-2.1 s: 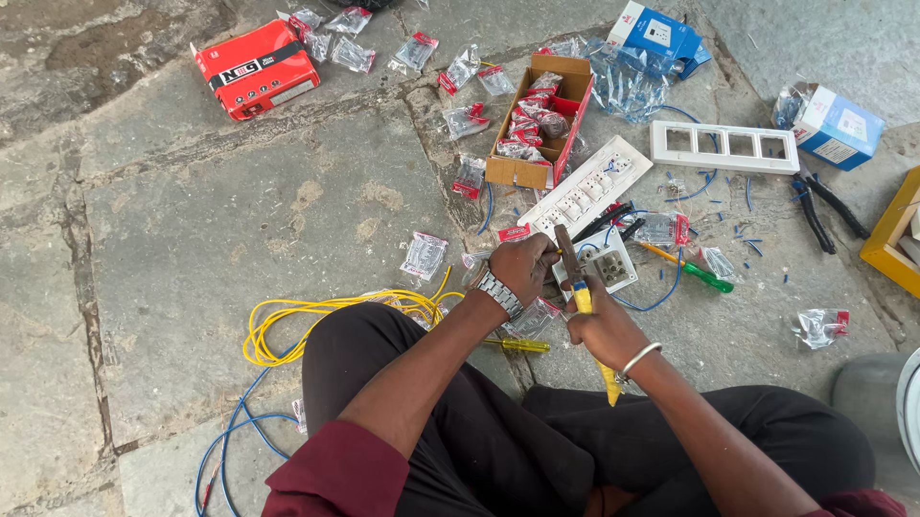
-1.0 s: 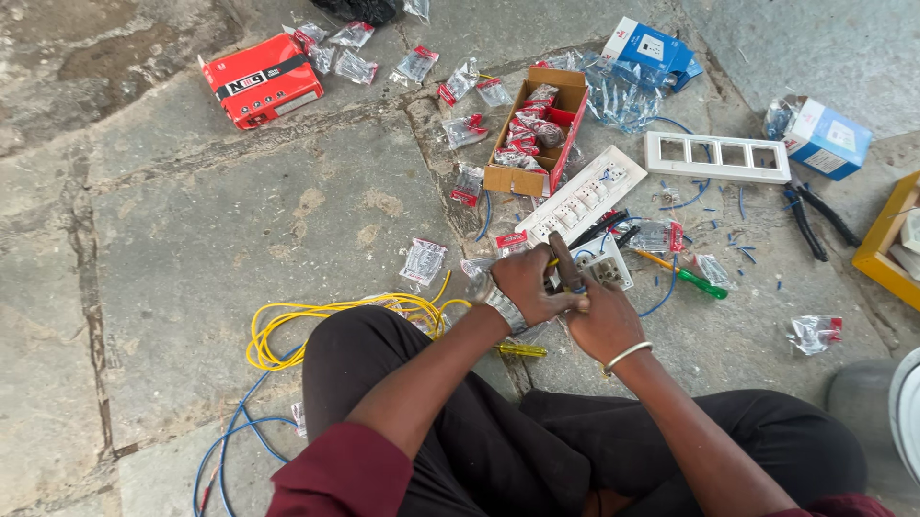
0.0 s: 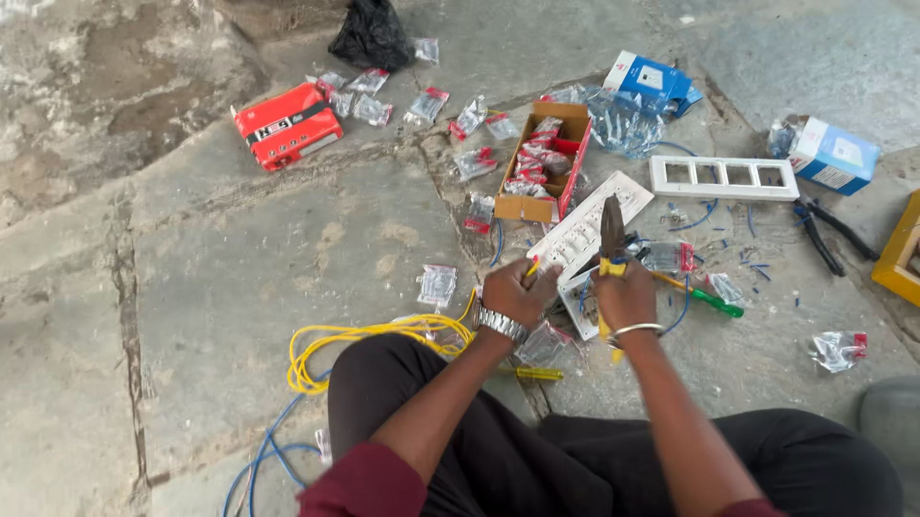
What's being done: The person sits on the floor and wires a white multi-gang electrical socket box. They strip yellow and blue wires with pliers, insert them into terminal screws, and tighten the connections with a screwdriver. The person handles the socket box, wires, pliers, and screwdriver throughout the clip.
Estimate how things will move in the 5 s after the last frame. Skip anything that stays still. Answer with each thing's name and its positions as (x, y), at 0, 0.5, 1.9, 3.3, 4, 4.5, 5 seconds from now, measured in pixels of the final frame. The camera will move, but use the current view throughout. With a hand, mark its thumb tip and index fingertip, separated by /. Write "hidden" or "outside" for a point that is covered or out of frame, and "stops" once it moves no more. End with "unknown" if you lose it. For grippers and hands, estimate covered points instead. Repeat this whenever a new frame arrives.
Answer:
yellow-handled pliers: (612, 269) (674, 306) (591, 296) (705, 328) stops
coil of yellow wire: (377, 335) (374, 332) (369, 331) (385, 324) (389, 319) (403, 316) (403, 311)
square white socket box: (586, 299) (586, 299) (586, 299) (602, 285) (595, 294) (595, 294) (597, 287)
left hand: (560, 274)/(530, 293) (556, 266)/(562, 266) (584, 300)/(540, 298) (531, 264)/(537, 264) (597, 288)/(600, 285) (599, 295)/(605, 287) (594, 303)/(596, 303)
right hand: (619, 279)/(625, 282) (658, 307)/(657, 313) (588, 296)/(593, 296) (582, 332)/(574, 298) (600, 302)/(598, 295) (610, 300)/(613, 299) (610, 289)/(609, 286)

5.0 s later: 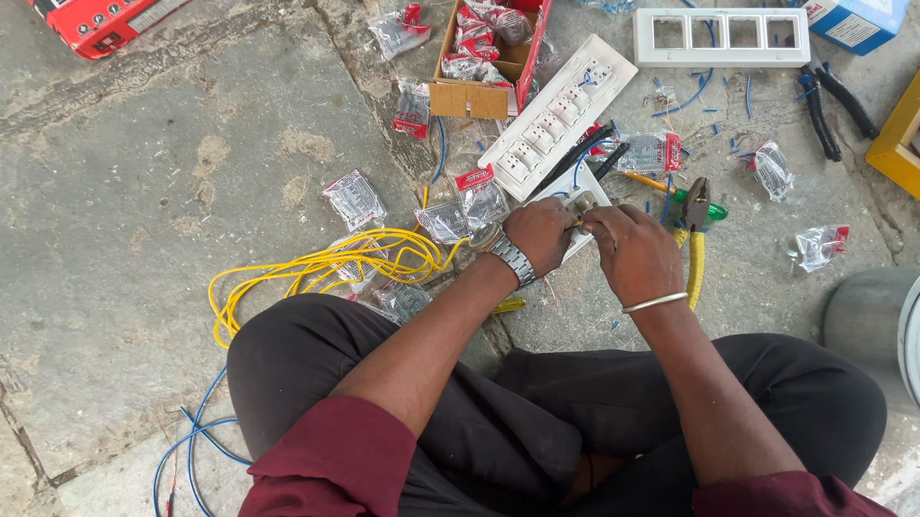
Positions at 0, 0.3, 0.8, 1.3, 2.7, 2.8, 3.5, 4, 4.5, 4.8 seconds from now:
left hand: (568, 231)/(569, 229) (570, 233)/(567, 233) (560, 233)/(566, 227) (561, 231)/(562, 228) (557, 233)/(554, 233) (559, 235)/(558, 230) (556, 242)/(566, 237) (567, 250)/(569, 248) stops
right hand: (592, 227)/(590, 221) (591, 231)/(592, 225) (597, 223)/(594, 209) (577, 234)/(585, 236) (581, 237)/(585, 230) (578, 238)/(582, 241) (592, 235)/(587, 228) (633, 211)/(632, 204) (617, 212)/(616, 206) (611, 218)/(609, 211)

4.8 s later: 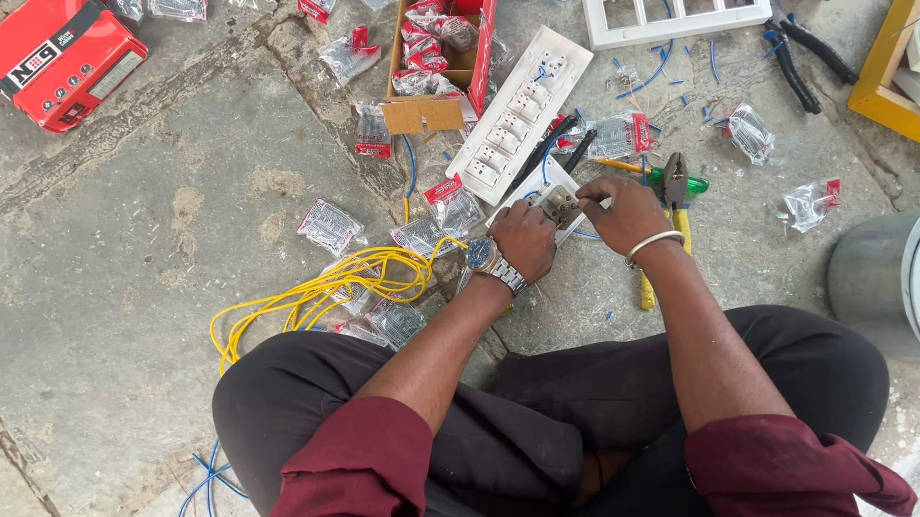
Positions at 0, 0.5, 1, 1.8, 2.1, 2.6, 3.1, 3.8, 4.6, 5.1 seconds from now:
coil of yellow wire: (331, 284) (331, 282) (338, 279) (346, 274) (347, 277) (334, 281) stops
small yellow screwdriver: (488, 313) (488, 313) (488, 313) (488, 313) (488, 313) (488, 313) (488, 313) (488, 313) (488, 313) (549, 302)
clear plastic packet with red top: hidden (468, 275) (468, 275) (468, 275) (468, 275) (468, 275) (468, 275) (468, 275) (496, 287) (516, 296)
left hand: (547, 240)/(543, 238) (547, 233)/(546, 233) (551, 231)/(548, 227) (545, 223)/(545, 215) (556, 228)/(541, 221) (546, 230)/(536, 219) (549, 229)/(536, 222) (552, 232)/(545, 223) (557, 237)/(515, 173) (559, 235)/(500, 162)
right hand: (582, 203)/(580, 196) (584, 208)/(579, 192) (577, 209)/(575, 206) (579, 211)/(574, 210) (578, 223)/(584, 204) (561, 234)/(561, 220) (566, 231)/(567, 218) (562, 217)/(558, 229) (506, 327)/(500, 309) (567, 319)/(561, 297)

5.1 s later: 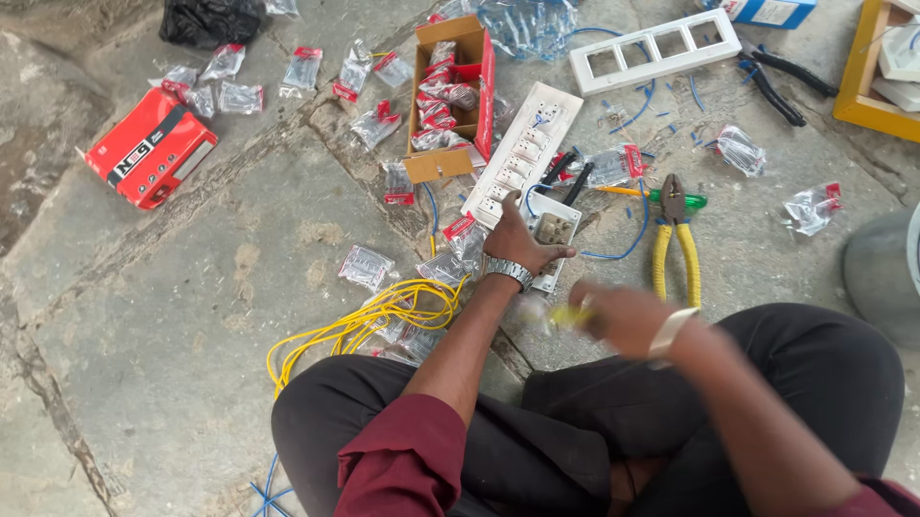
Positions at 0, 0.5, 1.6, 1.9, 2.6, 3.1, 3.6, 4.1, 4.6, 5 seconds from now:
square white socket box: (548, 234) (549, 237) (548, 233) (552, 236) (554, 237) (555, 235) (553, 240) (545, 253) (556, 244) (555, 246)
small yellow screwdriver: (566, 314) (613, 254) (598, 257) (601, 269) (588, 264) (598, 266) (652, 235) (640, 235) (609, 266) (602, 264)
clear plastic packet with red top: (535, 312) (620, 218) (622, 216) (590, 307) (607, 302) (577, 254) (629, 177) (389, 130) (277, 222) (277, 222)
left hand: (572, 254)/(511, 193) (572, 257)/(513, 198) (573, 259)/(519, 197) (574, 265)/(531, 197) (569, 268)/(537, 200) (554, 230)/(535, 195) (575, 265)/(520, 196) (405, 155)/(361, 127) (577, 274)/(524, 205) (574, 268)/(519, 222)
right hand: (587, 331)/(580, 311) (607, 261)/(610, 247) (600, 266)/(609, 258) (594, 268)/(614, 270) (592, 265)/(613, 272) (589, 271)/(612, 258) (629, 239)/(663, 202) (623, 244)/(654, 208) (602, 273)/(615, 261) (598, 274)/(607, 259)

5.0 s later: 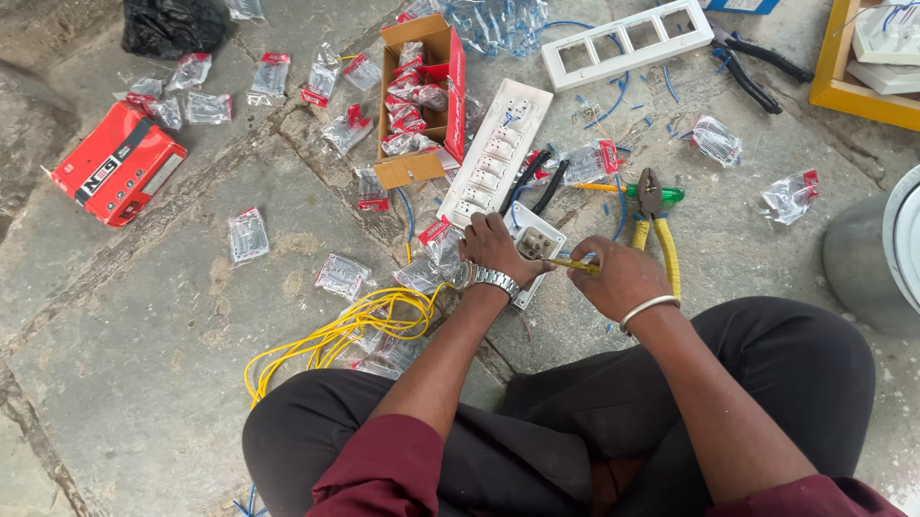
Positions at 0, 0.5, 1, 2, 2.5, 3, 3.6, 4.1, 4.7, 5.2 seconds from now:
small yellow screwdriver: (576, 266) (571, 271) (551, 281) (546, 277) (542, 276) (533, 279) (531, 285) (518, 276) (552, 286) (631, 283)
left hand: (552, 269)/(495, 224) (551, 268)/(494, 222) (552, 268)/(493, 222) (553, 269)/(495, 223) (549, 270)/(504, 224) (552, 271)/(508, 223) (549, 267)/(507, 223) (549, 268)/(508, 224) (548, 273)/(509, 220) (513, 286)/(508, 269)
right hand: (573, 276)/(582, 260) (570, 280)/(578, 263) (567, 279)/(574, 262) (565, 280)/(570, 265) (572, 274)/(572, 272) (569, 267)/(592, 287) (566, 283)/(562, 276) (563, 283)/(566, 274) (572, 281)/(556, 285) (608, 277)/(623, 267)

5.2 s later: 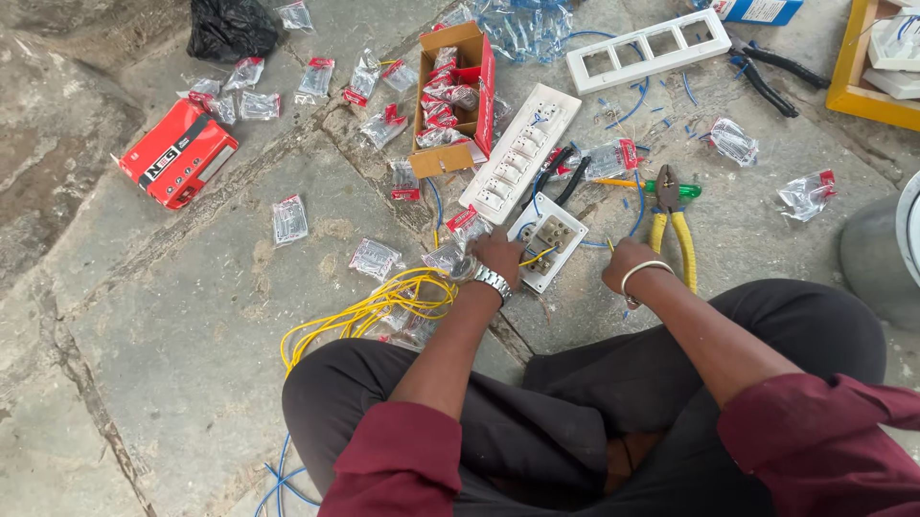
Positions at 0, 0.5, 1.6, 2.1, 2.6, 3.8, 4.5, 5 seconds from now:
yellow-handled pliers: (670, 221) (672, 221) (648, 242) (590, 285) (557, 311) (549, 305) (558, 299) (669, 224)
square white socket box: (543, 241) (543, 241) (543, 241) (543, 241) (543, 241) (543, 241) (543, 241) (558, 254)
small yellow screwdriver: (611, 248) (637, 274) stops
left hand: (519, 278)/(515, 263) (511, 269)/(506, 259) (517, 262)/(512, 258) (513, 269)/(514, 262) (518, 271)/(516, 263) (510, 266)/(490, 248) (459, 256)/(442, 242) (539, 269)/(529, 269)
right hand: (611, 270)/(626, 262) (642, 251)/(700, 224) (633, 260)/(628, 239) (593, 311)/(573, 303) (561, 339)/(546, 328) (564, 332)/(533, 318) (560, 328)/(528, 314) (652, 250)/(683, 225)

